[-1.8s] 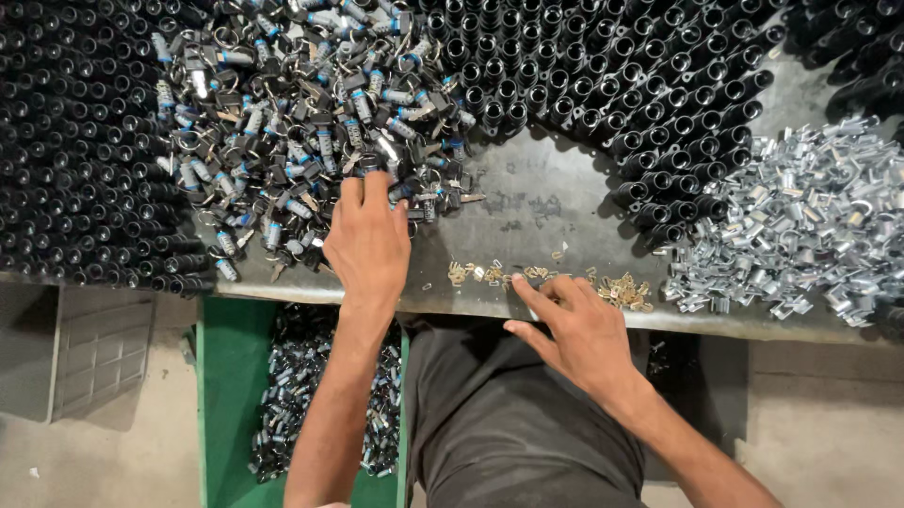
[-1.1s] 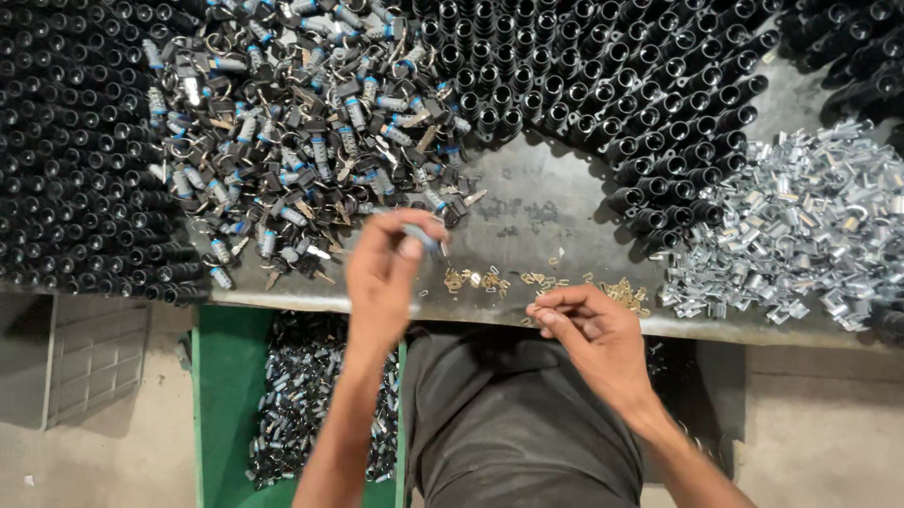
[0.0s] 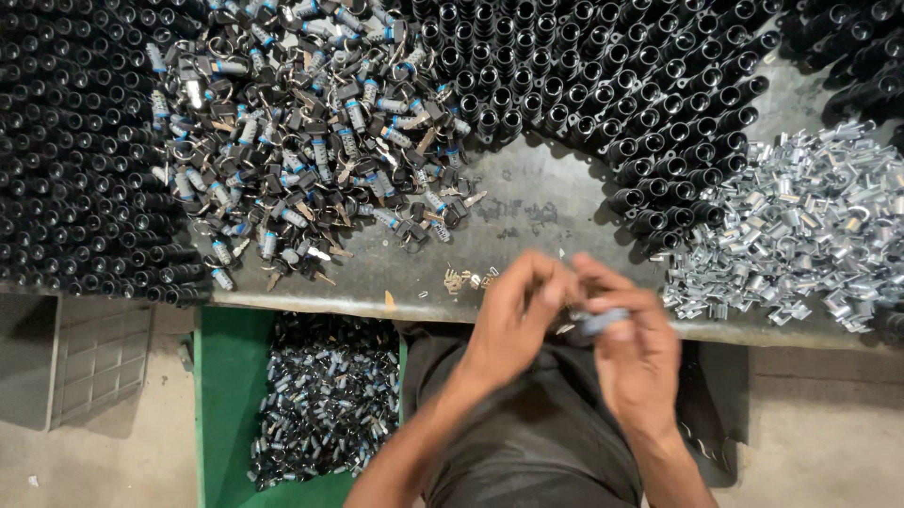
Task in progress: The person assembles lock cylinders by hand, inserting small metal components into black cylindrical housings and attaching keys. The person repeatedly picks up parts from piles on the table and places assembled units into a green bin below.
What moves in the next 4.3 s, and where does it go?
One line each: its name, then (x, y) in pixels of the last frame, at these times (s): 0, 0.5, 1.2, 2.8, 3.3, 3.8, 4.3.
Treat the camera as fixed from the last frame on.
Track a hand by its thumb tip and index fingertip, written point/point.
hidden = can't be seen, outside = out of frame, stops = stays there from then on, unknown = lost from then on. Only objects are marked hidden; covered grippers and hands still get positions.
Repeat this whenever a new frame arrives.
grey and blue lock cylinder with keys: (605, 320) (623, 280) (550, 314) hidden hidden hidden hidden
black cylindrical housing: hidden (585, 253) (536, 310) hidden hidden hidden hidden
left hand: (566, 282)/(561, 289) (590, 267)/(598, 237) (538, 318)/(551, 296) (444, 297)/(436, 270) (437, 174)/(405, 170) (421, 211)/(407, 203) (448, 153)/(455, 138)
right hand: (617, 324)/(601, 307) (630, 297)/(619, 259) (552, 324)/(564, 317) unknown

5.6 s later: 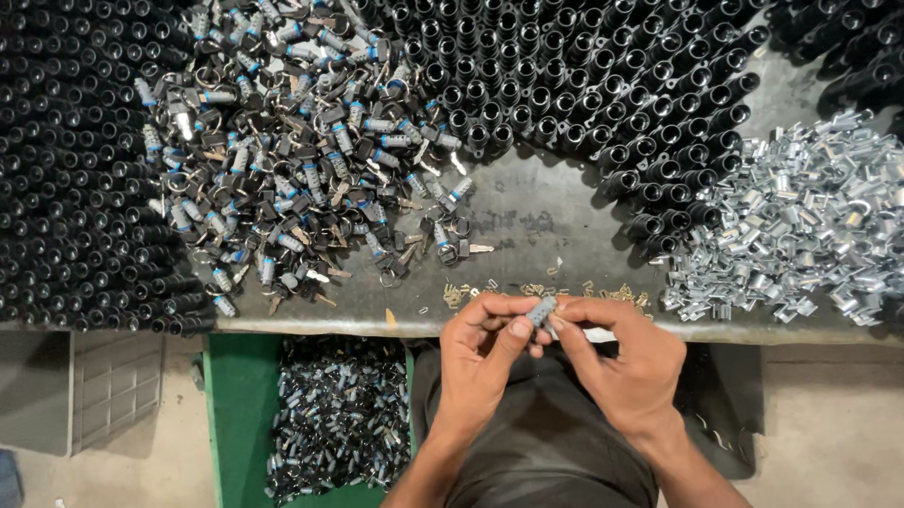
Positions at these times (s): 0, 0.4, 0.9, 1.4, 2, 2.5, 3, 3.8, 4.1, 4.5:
grey and blue lock cylinder with keys: (541, 310) (612, 304) (536, 315) hidden hidden hidden hidden hidden hidden hidden
black cylindrical housing: (477, 137) (482, 135) (509, 315) hidden hidden hidden hidden hidden hidden hidden
grey and blue lock cylinder with keys: (442, 237) (442, 237) (442, 237) (442, 237) (469, 281) (491, 315) (512, 319) (623, 284) (578, 276) (552, 317)
black cylindrical housing: hidden hidden (514, 138) (514, 138) (514, 138) (514, 138) (514, 138) (514, 138) (530, 267) (532, 321)
left hand: (526, 321)/(535, 308) (499, 171)/(480, 153) (521, 324)/(538, 301) (540, 349)/(556, 323) (458, 239)/(436, 235) (478, 308)/(506, 300) (502, 327)/(513, 316) (526, 154)/(500, 124) (539, 267)/(535, 242) (546, 312)/(560, 291)
right hand: (562, 317)/(576, 298) (611, 315)/(589, 298) (555, 322)/(550, 296) (565, 346)/(578, 337) (511, 342)/(508, 304) (543, 325)/(543, 313) (536, 324)/(549, 312) (629, 290)/(611, 277) (590, 289)/(567, 262) (566, 323)/(574, 306)

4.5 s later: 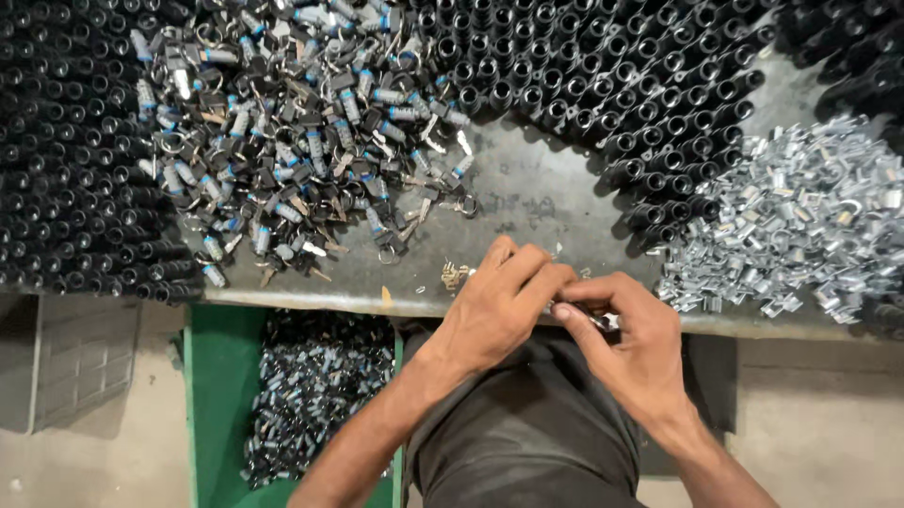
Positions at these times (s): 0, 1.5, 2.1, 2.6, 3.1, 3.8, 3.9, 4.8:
grey and blue lock cylinder with keys: hidden (467, 309) (490, 301) (509, 310) (515, 311) (582, 323) (625, 313) (565, 313)
left hand: (553, 303)/(569, 282) (464, 322)/(465, 308) (484, 317)/(489, 302) (499, 320)/(511, 310) (502, 320)/(515, 312) (561, 299)/(559, 297) (576, 268)/(570, 262) (552, 310)/(570, 291)
right hand: (570, 316)/(580, 299) (527, 332)/(530, 317) (538, 309)/(533, 293) (547, 308)/(541, 300) (546, 316)/(547, 304) (592, 318)/(571, 306) (634, 319)/(612, 301) (572, 325)/(576, 306)

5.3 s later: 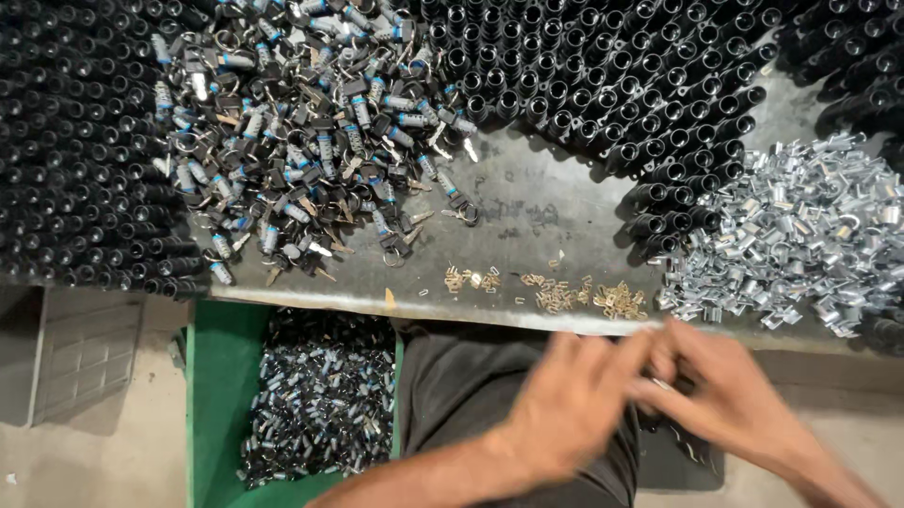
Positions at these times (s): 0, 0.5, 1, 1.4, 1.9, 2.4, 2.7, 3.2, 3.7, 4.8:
grey and blue lock cylinder with keys: (449, 188) (481, 248) (515, 312) (547, 312) (738, 327) (610, 312) (554, 326) hidden hidden hidden
black cylindrical housing: hidden hidden hidden hidden hidden (564, 315) (538, 323) (529, 339) (521, 355) (477, 279)
left hand: (618, 385)/(632, 323) (467, 170)/(441, 162) (504, 314)/(518, 300) (530, 323)/(540, 305) (659, 267)/(658, 248) (587, 327)/(592, 303) (539, 336)/(562, 313) (516, 358)/(538, 298) (523, 380)/(518, 323) (476, 310)/(469, 307)
right hand: (642, 391)/(668, 373) (516, 345)/(524, 308) (545, 326)/(553, 316) (558, 324)/(570, 315) (742, 337)/(710, 323) (618, 333)/(614, 300) (567, 343)/(568, 324) (533, 332)/(542, 321) (532, 352)/(527, 335) (529, 321)/(509, 302)

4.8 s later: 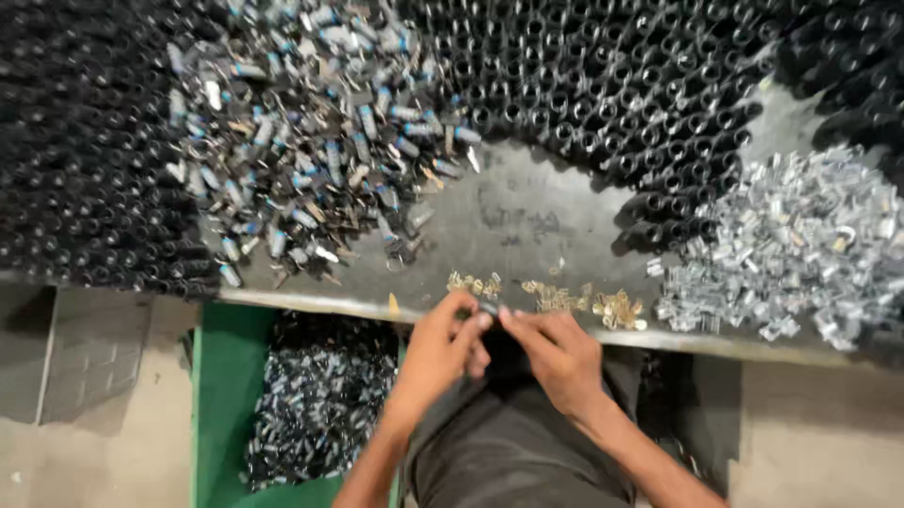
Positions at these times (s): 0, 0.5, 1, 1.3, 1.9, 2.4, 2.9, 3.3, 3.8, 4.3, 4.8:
black cylindrical housing: (487, 309) (534, 395) hidden hidden hidden hidden hidden hidden hidden hidden hidden
grey and blue lock cylinder with keys: hidden hidden hidden (399, 278) (520, 329) (649, 348) (672, 311) (613, 332) hidden hidden hidden
black cylindrical housing: hidden hidden hidden hidden hidden hidden (648, 292) (598, 330) (665, 428) hidden hidden
grey and blue lock cylinder with keys: (397, 256) (397, 256) (422, 263) (434, 266) (429, 280) (429, 280) (429, 280) (429, 280) (429, 280) (443, 292) (526, 331)
left hand: (486, 340)/(479, 337) (529, 400)/(527, 369) (414, 254)/(388, 252) (408, 282)/(395, 273) (509, 335)/(521, 328) (615, 323)/(603, 306) (645, 308)/(655, 280) (595, 335)/(612, 319) (617, 424)/(624, 370) (450, 298)/(437, 284) (514, 338)/(524, 329)
right hand: (538, 352)/(519, 333) (538, 374)/(529, 375) (660, 436)/(642, 419) (532, 361)/(539, 310) (552, 337)/(556, 324) (652, 347)/(640, 332) (682, 333)/(677, 297) (614, 345)/(638, 335) (689, 437)/(689, 388) (537, 357)/(536, 346) (547, 339)/(559, 326)

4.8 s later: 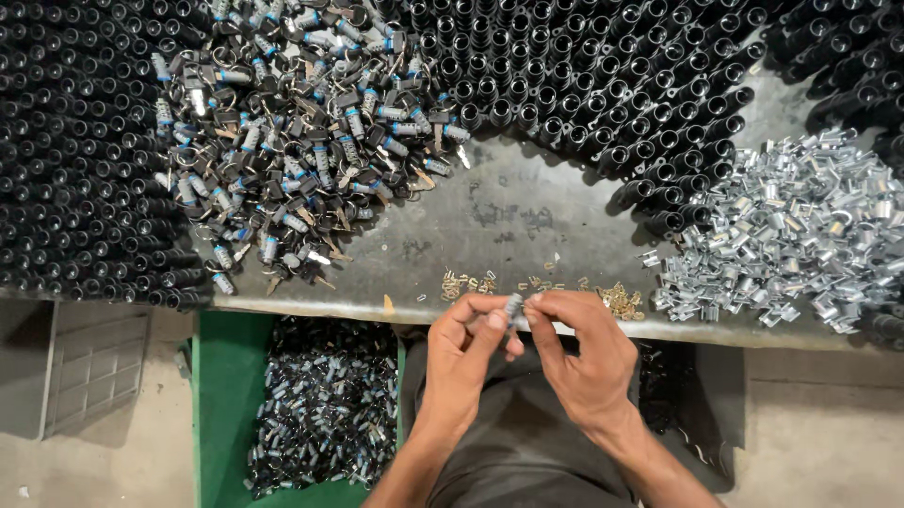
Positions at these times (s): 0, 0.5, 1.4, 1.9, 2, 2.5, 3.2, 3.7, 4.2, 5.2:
grey and blue lock cylinder with keys: (511, 306) (654, 298) (585, 302) hidden hidden hidden hidden hidden hidden hidden
black cylindrical housing: hidden hidden (568, 304) (627, 395) (639, 412) hidden hidden hidden hidden hidden
grey and blue lock cylinder with keys: hidden hidden hidden hidden hidden hidden (529, 293) (592, 292) (551, 281) hidden
black cylindrical housing: hidden hidden hidden hidden hidden hidden hidden (477, 211) (514, 275) hidden
left hand: (499, 314)/(509, 306) (596, 241)/(586, 225) (566, 306)/(583, 283) (591, 379)/(616, 311) (597, 404)/(609, 344) (444, 148)/(451, 141) (509, 298)/(525, 288) (505, 194)/(495, 187) (520, 285)/(520, 258) (519, 278)/(533, 257)
right hand: (532, 313)/(543, 298) (663, 304)/(641, 289) (586, 316)/(607, 300) (616, 371)/(620, 337) (671, 421)/(661, 370) (513, 339)/(519, 293) (543, 296)/(556, 293) (602, 298)/(580, 286) (562, 298)/(550, 266) (659, 421)/(650, 367)

